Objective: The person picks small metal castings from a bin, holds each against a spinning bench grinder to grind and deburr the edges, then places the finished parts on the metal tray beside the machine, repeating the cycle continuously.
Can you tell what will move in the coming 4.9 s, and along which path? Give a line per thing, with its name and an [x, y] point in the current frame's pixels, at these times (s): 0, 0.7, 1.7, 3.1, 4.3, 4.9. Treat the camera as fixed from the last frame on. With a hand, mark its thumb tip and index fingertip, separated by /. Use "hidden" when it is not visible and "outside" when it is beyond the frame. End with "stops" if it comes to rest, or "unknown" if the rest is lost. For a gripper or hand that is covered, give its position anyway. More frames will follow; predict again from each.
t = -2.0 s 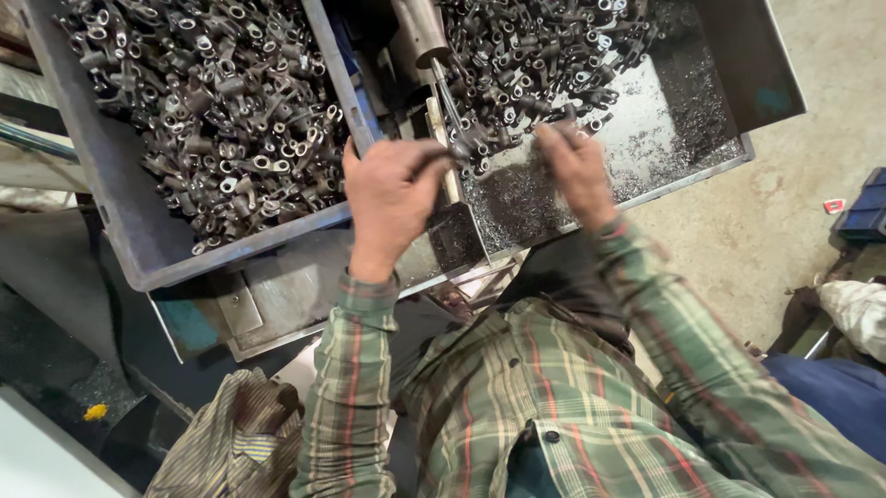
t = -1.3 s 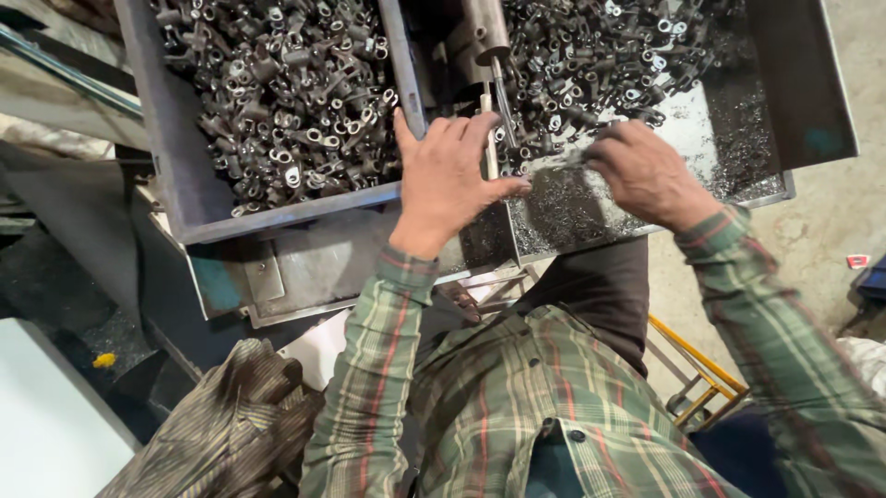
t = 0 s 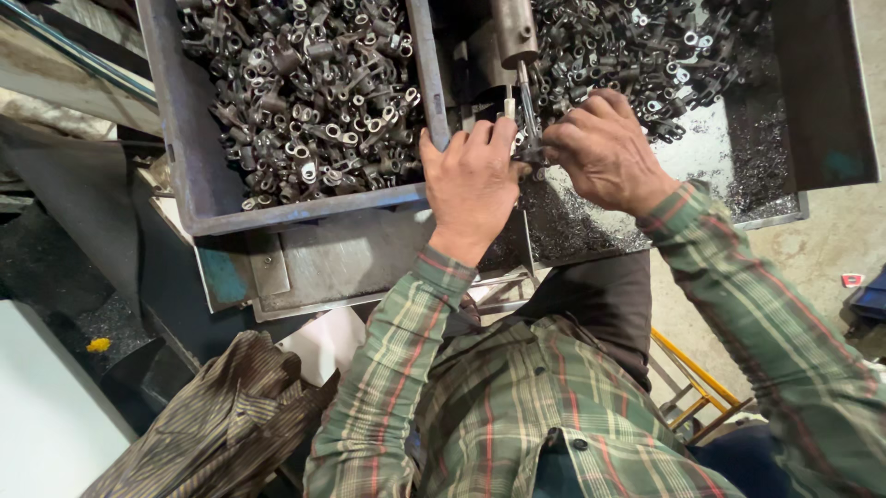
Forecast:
small dark metal casting: hidden hidden hidden [534, 162] [527, 137] [525, 172]
left hand: [521, 162]/[505, 130] [510, 145]/[509, 128] [516, 168]/[504, 159] [531, 186]/[504, 132] [510, 153]/[507, 129] [507, 176]/[499, 164]
right hand: [542, 151]/[548, 143] [542, 132]/[544, 125] [534, 154]/[531, 144] [555, 155]/[555, 143] [550, 130]/[558, 124] [558, 194]/[561, 177]

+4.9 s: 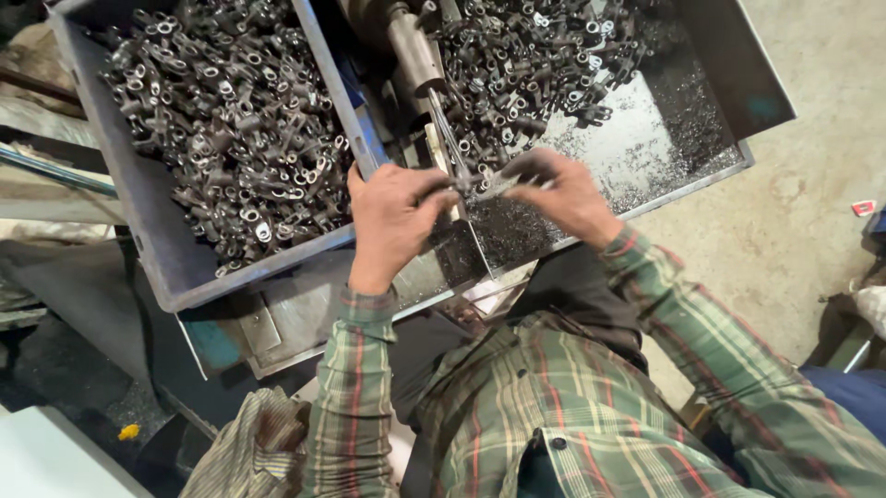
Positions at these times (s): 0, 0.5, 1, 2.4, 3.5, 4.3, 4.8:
small dark metal casting: hidden [603, 110] [472, 171] [466, 159] [464, 194] hidden hidden
heap of metal castings: [529, 66] [529, 66] [529, 66] [529, 66] [529, 66] [517, 61] [521, 115]
left hand: [451, 193]/[442, 183] [449, 169]/[428, 148] [459, 187]/[452, 178] [455, 170]/[445, 150] [450, 198]/[441, 187] [378, 172]/[373, 157] [392, 155]/[388, 148]
right hand: [515, 197]/[513, 180] [601, 122]/[599, 107] [486, 163]/[475, 150] [480, 144]/[478, 146] [482, 182]/[475, 188] [530, 49]/outside [500, 137]/[536, 90]

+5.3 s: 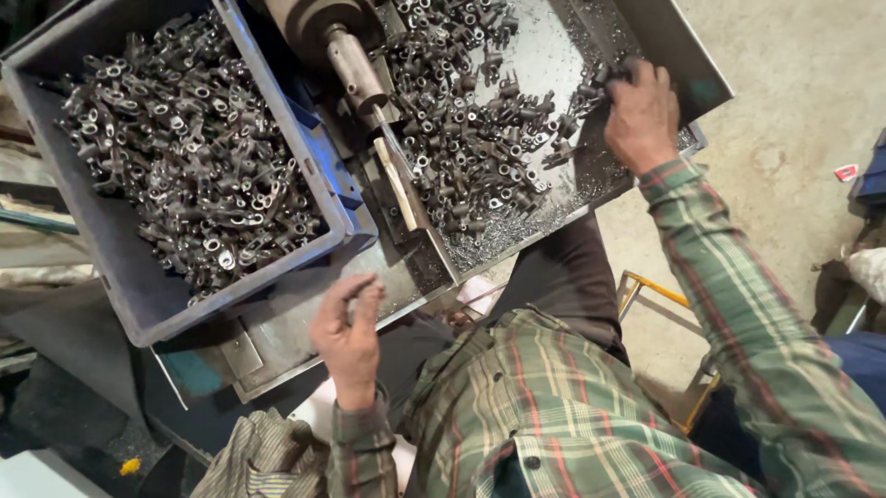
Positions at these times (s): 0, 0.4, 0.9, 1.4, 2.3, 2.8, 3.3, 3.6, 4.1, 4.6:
small dark metal casting: [619, 75] [586, 149] [430, 181] [422, 165] [424, 233] hidden hidden hidden hidden hidden
small dark metal casting: hidden hidden hidden hidden hidden [574, 153] [452, 197] [436, 188] [423, 172] [422, 165]
left hand: [373, 288]/[369, 276] [440, 279]/[432, 261] [423, 195]/[413, 176] [414, 185]/[405, 163] [406, 251]/[401, 235] [422, 244]/[410, 228] [454, 224]/[434, 199] [420, 209]/[414, 184] [410, 197]/[406, 173] [406, 191]/[408, 170]
right hand: [620, 104]/[613, 92] [584, 137]/[588, 135] [449, 168]/[439, 166] [441, 154]/[432, 153] [497, 201]/[488, 181] [581, 164]/[577, 157] [474, 180]/[465, 173] [455, 171]/[448, 161] [440, 156]/[436, 144] [437, 144]/[428, 149]

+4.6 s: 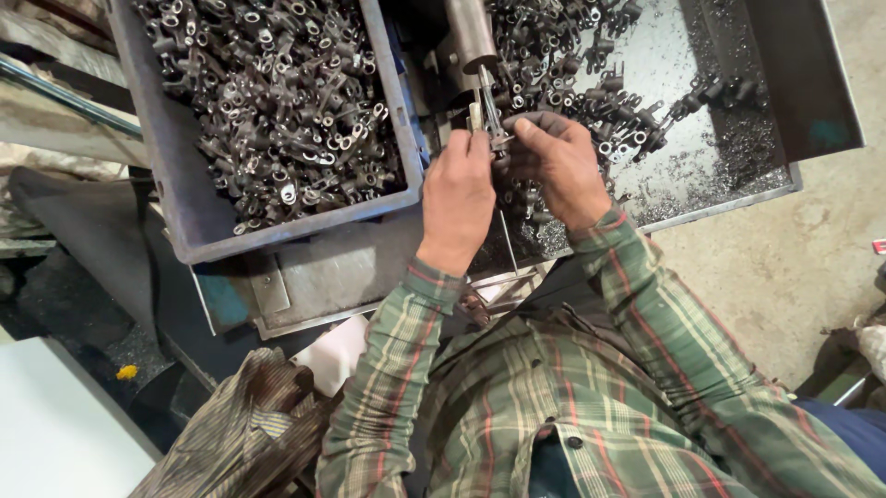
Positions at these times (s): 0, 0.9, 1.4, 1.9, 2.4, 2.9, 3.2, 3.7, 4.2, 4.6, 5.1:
small dark metal casting: [500, 141] [511, 171] hidden hidden hidden hidden hidden hidden hidden hidden hidden
small dark metal casting: hidden hidden [657, 127] [656, 145] [509, 149] [499, 132] [500, 127] [505, 178] hidden hidden hidden
small dark metal casting: hidden hidden hidden hidden hidden hidden hidden hidden [674, 121] [513, 171] [477, 142]
left hand: [477, 165]/[485, 143] [488, 182]/[479, 168] [432, 125]/[434, 129] [510, 172]/[485, 150] [496, 166]/[490, 155] [478, 142]/[480, 141] [475, 141]/[479, 142] [481, 178]/[481, 171] [388, 118]/[355, 73] [502, 185]/[489, 161] [460, 163]/[454, 149]
right hand: [520, 123]/[509, 126] [550, 170]/[538, 171] [671, 142]/[668, 124] [666, 154]/[674, 141] [529, 152]/[526, 133] [522, 132]/[520, 109] [518, 128]/[518, 109] [527, 191]/[531, 166] [688, 135]/[703, 121] [545, 177]/[544, 164] [506, 166]/[502, 146]

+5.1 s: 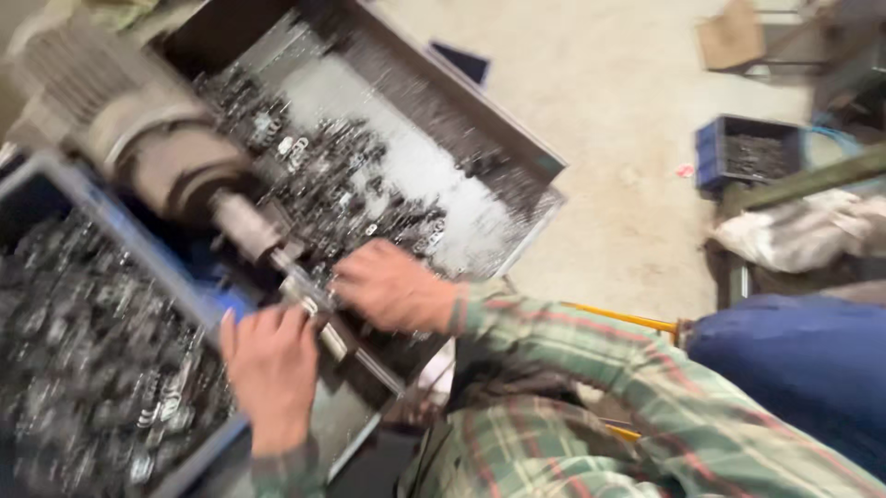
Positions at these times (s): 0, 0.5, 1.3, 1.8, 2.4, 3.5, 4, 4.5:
small dark metal casting: hidden hidden hidden hidden hidden [389, 271] [328, 294] [307, 301]
left hand: [314, 321]/[302, 313] [305, 322]/[289, 303] [309, 315]/[297, 299] [307, 315]/[295, 300] [310, 319]/[298, 308] [355, 319]/[326, 300] [324, 323]/[322, 304] [301, 318]/[293, 308]
right hand: [355, 301]/[342, 288] [336, 308]/[319, 294] [328, 299]/[316, 285] [329, 300]/[312, 281] [328, 300]/[319, 290] [405, 256]/[393, 244] [350, 292]/[343, 273] [317, 301]/[312, 282]

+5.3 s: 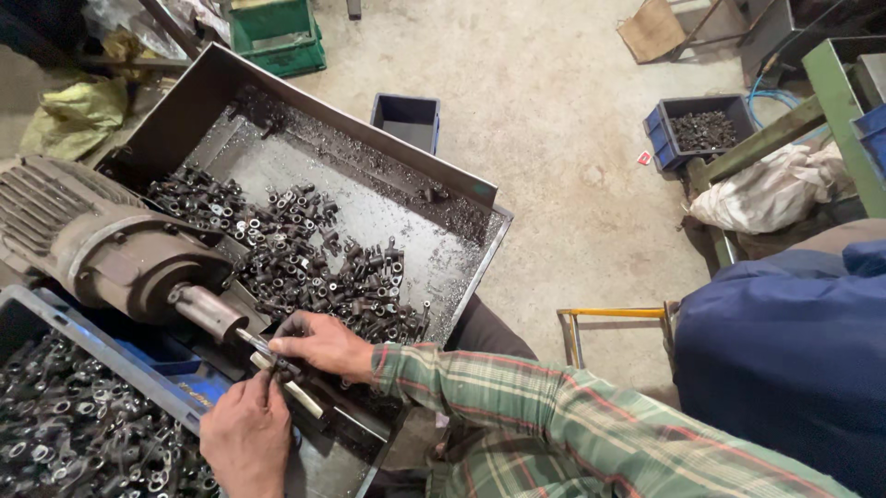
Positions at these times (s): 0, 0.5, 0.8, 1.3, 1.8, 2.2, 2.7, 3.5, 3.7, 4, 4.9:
small dark metal casting: [431, 194] [431, 194] [431, 194] [421, 195] [413, 196] [384, 233] [296, 373] [307, 378] [302, 378] [288, 372] [295, 372]
left hand: [273, 375]/[266, 369] [294, 389]/[282, 382] [215, 396]/[210, 386] [218, 402]/[214, 397] [247, 387]/[238, 382] [265, 381]/[249, 375] [290, 387]/[277, 368] [302, 392]/[289, 382] [297, 392]/[285, 383] [283, 379]/[273, 375] [280, 374]/[271, 364]
right hand: [274, 345]/[276, 341] [293, 362]/[298, 357] [348, 296]/[350, 276] [420, 232]/[408, 205] [411, 218]/[412, 202] [386, 231]/[377, 221] [305, 361]/[294, 354] [308, 362]/[303, 356] [303, 364]/[298, 355] [284, 353]/[285, 345] [279, 340]/[282, 342]

